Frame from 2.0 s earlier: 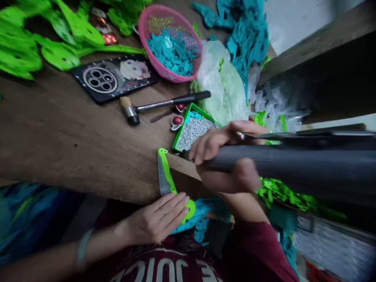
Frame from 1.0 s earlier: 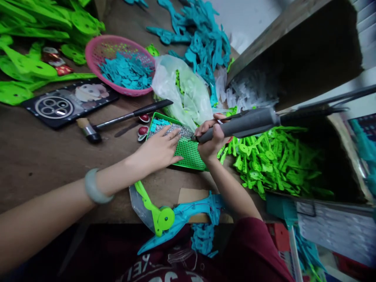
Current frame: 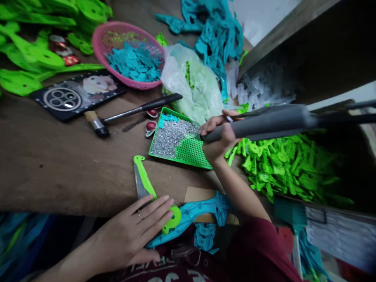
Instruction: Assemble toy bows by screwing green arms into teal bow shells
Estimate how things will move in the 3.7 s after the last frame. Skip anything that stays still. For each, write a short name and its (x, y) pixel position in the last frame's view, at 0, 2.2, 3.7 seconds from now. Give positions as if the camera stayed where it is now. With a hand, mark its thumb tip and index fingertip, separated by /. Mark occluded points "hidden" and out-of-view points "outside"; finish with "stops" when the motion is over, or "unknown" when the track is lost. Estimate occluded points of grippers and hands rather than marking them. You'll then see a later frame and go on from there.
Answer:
grey electric screwdriver: (258, 125) (337, 173) (337, 173)
teal bow shell with one green arm fitted: (206, 207) (153, 196) (157, 184)
thin red and blue wire: hidden (194, 244) outside
left hand: (164, 253)/(174, 215) (177, 241)/(198, 230) (183, 210)/(191, 194)
right hand: (225, 121)/(225, 112) (223, 232)/(217, 229) outside

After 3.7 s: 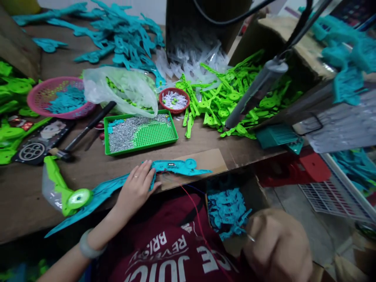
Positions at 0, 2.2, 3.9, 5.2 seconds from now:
teal bow shell with one green arm fitted: (138, 177) (198, 156) (166, 165) (123, 176)
thin red and blue wire: (199, 215) hidden (216, 191) (164, 204)
right hand: (274, 271)/(249, 230) (223, 156)/(217, 155) (216, 160)/(210, 162) (142, 186)/(141, 190)

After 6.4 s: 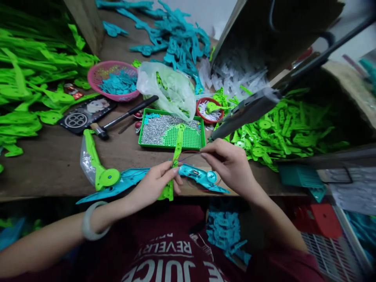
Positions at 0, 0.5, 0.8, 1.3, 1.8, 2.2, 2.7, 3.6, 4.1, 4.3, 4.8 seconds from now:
green bow arm with round hub: (176, 161) (166, 151) (166, 157) (182, 169) (180, 174) (187, 167) (172, 200) (179, 203) (185, 199) (193, 190) (201, 189)
thin red and blue wire: (191, 156) (193, 194) (184, 211) (195, 191) (196, 186) hidden hidden hidden hidden hidden hidden
left hand: (179, 167)/(181, 174) (174, 157)/(175, 165) (174, 165)/(180, 158) (190, 180)/(197, 171) (190, 174)/(197, 168) (195, 174)/(198, 170) (196, 185)/(187, 205) (195, 191)/(191, 203) (196, 190)/(194, 202) (198, 189)/(195, 202) (203, 195)/(203, 207)
right hand: (204, 156)/(203, 157) (193, 168)/(195, 171) (180, 185)/(182, 188) (196, 178)/(191, 173) (200, 164)/(197, 165) (200, 162)/(195, 165) (201, 177)/(195, 177) (199, 179)/(199, 184) (201, 182)/(199, 182) (203, 183)/(199, 181) (206, 185)/(207, 184)

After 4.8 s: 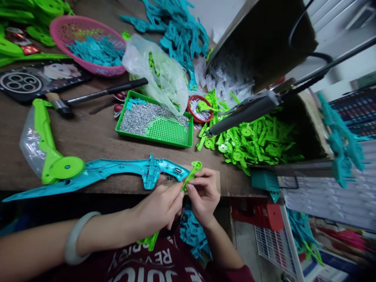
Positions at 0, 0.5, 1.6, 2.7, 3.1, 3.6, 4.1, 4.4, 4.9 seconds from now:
green bow arm with round hub: (183, 188) (189, 189) (209, 172) (206, 168) (204, 169) stops
thin red and blue wire: hidden hidden (210, 177) (197, 174) (198, 176) (196, 172) (195, 176) (194, 176) (193, 174)
left hand: (185, 194)/(183, 208) (187, 194)/(189, 206) (196, 184)/(194, 187) (189, 175)/(185, 180) (193, 181)/(190, 185) (190, 175)/(187, 177) (187, 181)/(181, 189) (186, 177)/(178, 184) (181, 168)/(178, 173)
right hand: (189, 184)/(191, 183) (193, 184)/(196, 176) (223, 159)/(217, 163) (205, 176)/(203, 173) (202, 172)/(202, 179) (200, 173)/(202, 179) (198, 173)/(203, 178) (199, 173)/(201, 177) (195, 174)/(200, 176)

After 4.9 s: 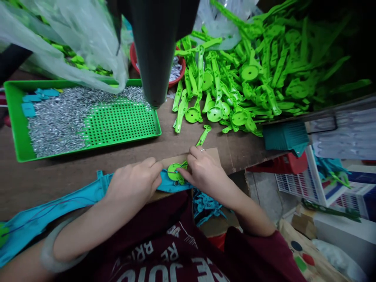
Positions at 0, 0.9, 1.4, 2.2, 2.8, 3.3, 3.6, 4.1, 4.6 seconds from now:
green bow arm with round hub: (188, 159) (186, 154) (185, 155) (184, 157) (183, 157) (183, 157) (183, 157) (183, 156) (181, 155)
left hand: (154, 170)/(151, 178) (152, 174)/(148, 181) (149, 173)/(152, 179) (148, 172)/(150, 181) (148, 176)/(149, 184) (155, 194)/(156, 196) (156, 196)/(158, 204) (165, 188)/(167, 192) (152, 174)/(150, 178)
right hand: (178, 168)/(187, 166) (184, 162)/(187, 162) (188, 161)/(186, 160) (182, 164)/(187, 164) (182, 163)/(187, 161) (184, 161)/(183, 160) (184, 161)/(183, 161) (182, 161)/(182, 160) (175, 171)/(175, 175)

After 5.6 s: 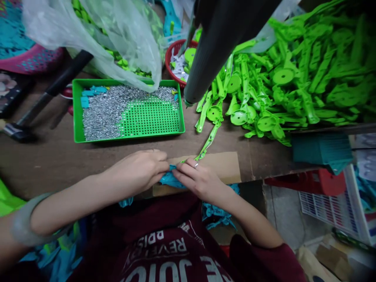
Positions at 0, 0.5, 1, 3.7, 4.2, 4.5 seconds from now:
teal bow shell with one green arm fitted: (126, 201) (126, 201) (126, 201) (118, 187) (107, 185) (105, 183)
clear plastic blade cover: hidden hidden hidden (275, 175) (213, 155) (203, 154)
right hand: (180, 178)/(174, 173) (177, 177)/(175, 176) (176, 180)/(177, 179) (254, 179)/(248, 174) (203, 160)/(204, 159) (198, 156)/(200, 158)

